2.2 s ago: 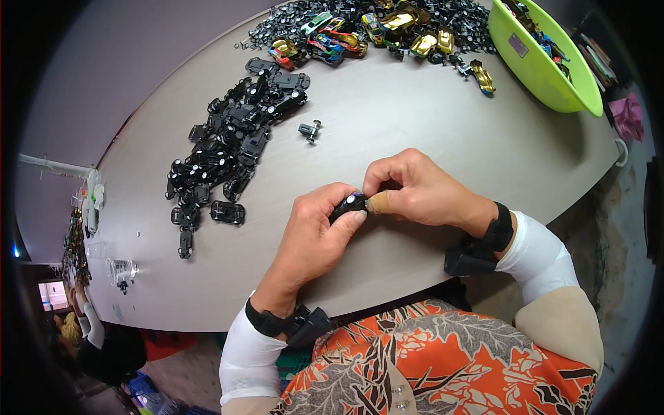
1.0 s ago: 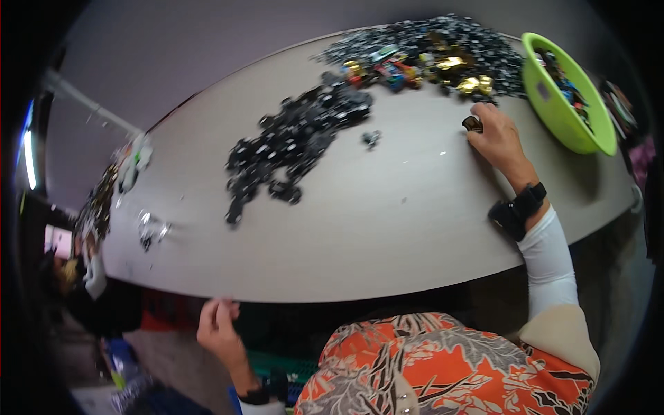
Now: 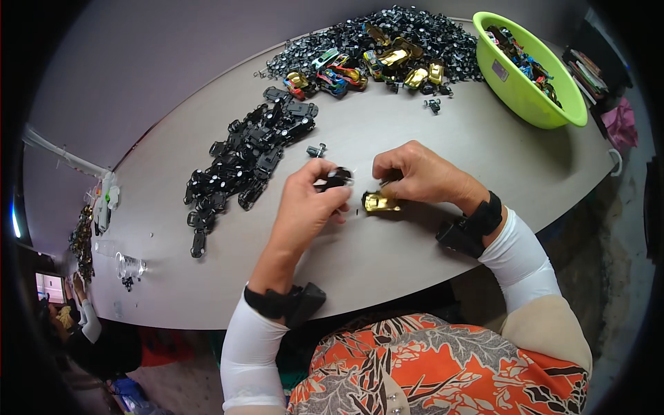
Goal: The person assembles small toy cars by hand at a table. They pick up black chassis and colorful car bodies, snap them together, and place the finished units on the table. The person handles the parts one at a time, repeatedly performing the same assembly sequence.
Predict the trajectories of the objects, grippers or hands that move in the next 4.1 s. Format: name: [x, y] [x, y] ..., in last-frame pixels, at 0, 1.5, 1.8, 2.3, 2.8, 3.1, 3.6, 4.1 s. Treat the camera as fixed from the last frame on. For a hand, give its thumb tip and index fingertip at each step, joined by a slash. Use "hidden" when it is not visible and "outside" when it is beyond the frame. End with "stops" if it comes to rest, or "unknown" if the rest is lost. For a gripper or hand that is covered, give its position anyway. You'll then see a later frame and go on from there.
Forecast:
gold car body with blue end: [381, 203] [372, 181] [384, 165] [378, 170] [366, 174] [367, 175] [367, 186] hidden
black car chassis: [333, 181] [367, 197] [347, 177] [351, 179] [360, 183] [363, 184] [357, 189] [353, 197]
small metal tool: hidden hidden hidden [393, 168] [386, 178] [384, 176] [377, 181] [382, 182]
left hand: [351, 190]/[341, 176] [368, 190]/[373, 174] [350, 183]/[348, 151] [352, 184]/[350, 151] [364, 196]/[359, 162] [370, 200]/[365, 160] [372, 205]/[368, 168] [361, 196]/[361, 186]
right hand: [387, 191]/[385, 180] [371, 182]/[367, 166] [385, 161]/[384, 140] [380, 174]/[377, 155] [377, 184]/[368, 166] [375, 184]/[369, 170] [374, 192]/[371, 180] [385, 184]/[388, 184]

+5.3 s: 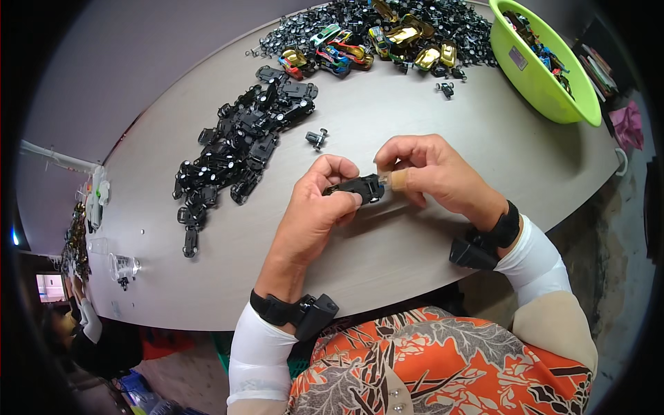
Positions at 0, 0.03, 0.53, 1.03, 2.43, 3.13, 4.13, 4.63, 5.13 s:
gold car body with blue end: hidden hidden [362, 181] [368, 197] hidden hidden hidden hidden hidden
black car chassis: [357, 191] [356, 192] [362, 201] [364, 204] hidden hidden hidden hidden hidden
gold car body with green end: [426, 59] [426, 59] [426, 59] [426, 59] [407, 85] [380, 167] [374, 162] [380, 175] [392, 175]
small metal tool: [385, 179] [382, 182] [390, 175] [388, 203] hidden hidden hidden hidden hidden
left hand: [356, 197]/[357, 174] [356, 198]/[356, 174] [373, 194]/[374, 180] [380, 213]/[382, 206] [254, 340]/[247, 333] [369, 179]/[368, 162] [370, 172]/[373, 173] [384, 188]/[384, 186] [277, 154]/[265, 143]
right hand: [392, 180]/[377, 171] [393, 182]/[377, 173] [399, 175]/[391, 174] [388, 205]/[383, 197] [421, 82]/[411, 74] [398, 166]/[390, 146] [398, 154]/[388, 127] [393, 173]/[386, 144] [400, 178]/[397, 167]

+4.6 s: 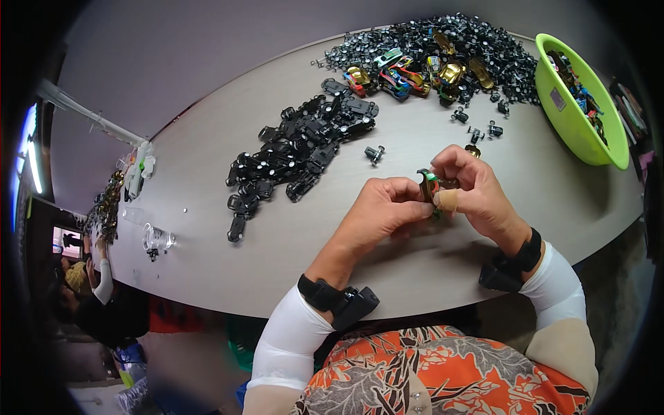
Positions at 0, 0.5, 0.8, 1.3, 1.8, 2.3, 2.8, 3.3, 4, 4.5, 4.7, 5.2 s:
gold car body with green end: [431, 193] [441, 196] [447, 187] [435, 195] [431, 192] [450, 182] [444, 186] [435, 187] [437, 191] [434, 193] [435, 192] [434, 201]
black car chassis: hidden [326, 154] [388, 186] [404, 177] [406, 189] [399, 190] [402, 190] [412, 199] [416, 203] [418, 207] [417, 204] [414, 212]
small metal tool: hidden hidden hidden hidden hidden [453, 183] [448, 190] [440, 201] [440, 206] [442, 207] [442, 205] hidden
left hand: [429, 206]/[429, 205] [334, 162]/[324, 150] [384, 186]/[389, 153] [403, 192]/[390, 179] [403, 196]/[406, 175] [400, 197]/[400, 165] [405, 199]/[405, 164] [416, 210]/[416, 174] [418, 212]/[422, 178] [419, 214]/[422, 179] [419, 211]/[425, 180] [418, 208]/[427, 185]
right hand: [439, 194]/[436, 167] [442, 201]/[442, 190] [437, 196]/[431, 171] [426, 202]/[421, 180] [420, 208]/[418, 187] [437, 193]/[441, 170] [432, 197]/[438, 173] [428, 207]/[429, 180] [430, 215]/[429, 195] [431, 216]/[424, 193] [429, 213]/[424, 193] [431, 209]/[431, 199]

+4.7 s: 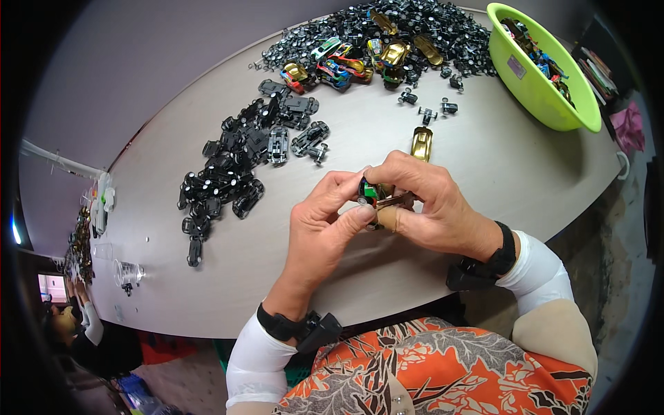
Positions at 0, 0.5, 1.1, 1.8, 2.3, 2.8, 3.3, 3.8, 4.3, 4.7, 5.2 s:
gold car body with green end: [370, 195] [373, 207] [377, 206] [379, 214] [379, 210] [380, 210] [380, 204] [361, 195] hidden hidden hidden
black car chassis: [366, 202] [365, 211] [369, 207] [370, 212] [366, 209] [371, 202] [373, 201] [358, 209] [365, 222] [362, 216] [350, 211]
small metal tool: [394, 200] hidden hidden [394, 196] [394, 187] [392, 190] [397, 185] [391, 194] [384, 219] [381, 204] [378, 213]
left hand: [371, 210]/[373, 175] [369, 206]/[377, 179] [378, 222]/[376, 197] [377, 228]/[375, 207] [373, 223]/[370, 199] [371, 222]/[373, 207] [373, 222]/[369, 204] [375, 215]/[372, 205] [386, 232]/[379, 232] [364, 221]/[373, 209] [352, 201]/[352, 184]
right hand: [381, 211]/[372, 190] [383, 206]/[381, 194] [386, 204]/[387, 197] [386, 221]/[395, 199] [383, 207]/[386, 189] [390, 214]/[391, 196] [385, 200]/[380, 179] [400, 196]/[397, 198] [389, 221]/[385, 216] [385, 202]/[378, 195] [380, 213]/[379, 212]

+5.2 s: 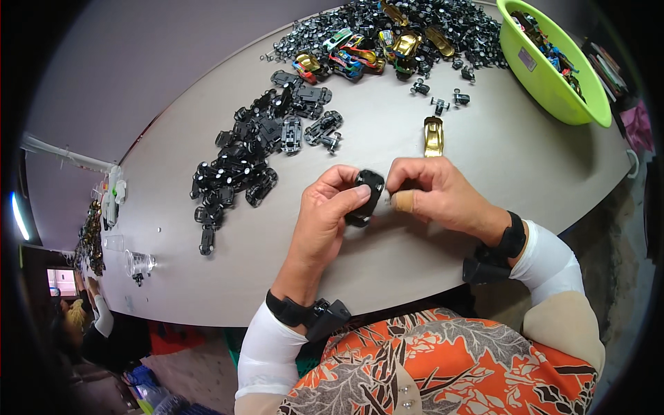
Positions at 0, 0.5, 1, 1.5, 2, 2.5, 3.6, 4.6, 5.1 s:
black car chassis: [364, 198] [375, 205] [361, 231] [263, 344] hidden hidden hidden hidden hidden
gold car body with yellow end: [434, 137] [434, 137] [434, 137] [438, 139] [402, 158] [407, 168] [396, 171] stops
black car chassis: [261, 187] [261, 187] [261, 187] [261, 187] [261, 187] [292, 191] [379, 173] [381, 176] [384, 180]
left hand: [366, 188]/[365, 172] [388, 208]/[389, 201] [373, 237]/[371, 229] [268, 345]/[262, 336] [247, 245]/[243, 236] [285, 202]/[283, 188] [371, 162]/[389, 154] [380, 180]/[379, 149] [387, 190]/[384, 150]
right hand: [394, 201]/[393, 199] [400, 201]/[393, 199] [384, 232]/[378, 224] [456, 126]/[460, 121] [407, 153]/[414, 147] [417, 162]/[420, 150] [399, 177]/[392, 152] [403, 183]/[392, 154] [403, 188]/[387, 166]

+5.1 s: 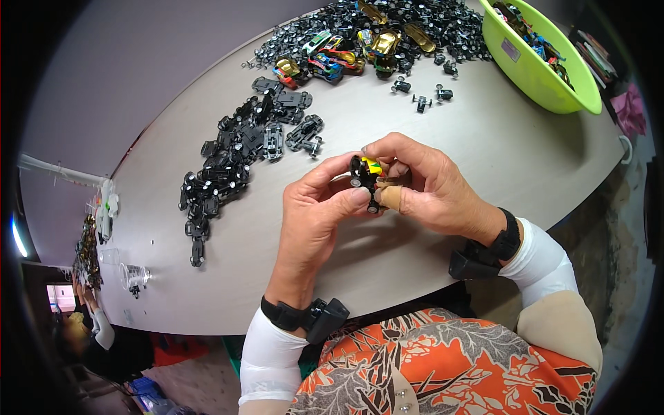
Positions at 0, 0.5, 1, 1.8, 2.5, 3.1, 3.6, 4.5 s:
gold car body with yellow end: [373, 174] [378, 186] [376, 194] [371, 196] [368, 197] [367, 192] [366, 188] hidden
black car chassis: [363, 184] [371, 189] [367, 195] [359, 202] [364, 207] [356, 199] [364, 208] [340, 244]
small metal tool: hidden [403, 169] [400, 179] [388, 190] [387, 184] [386, 180] [389, 188] [366, 215]
left hand: [368, 194]/[363, 153] [380, 199]/[378, 158] [377, 210]/[382, 186] [370, 203]/[371, 187] [373, 210]/[374, 201] [358, 198]/[351, 177] [371, 200]/[376, 187] [346, 244]/[353, 232]
right hand: [383, 191]/[365, 169] [386, 187]/[374, 168] [385, 195]/[395, 184] [392, 192]/[389, 193] [387, 210]/[387, 206] [391, 183]/[380, 176] [398, 187]/[390, 185] [377, 222]/[363, 215]

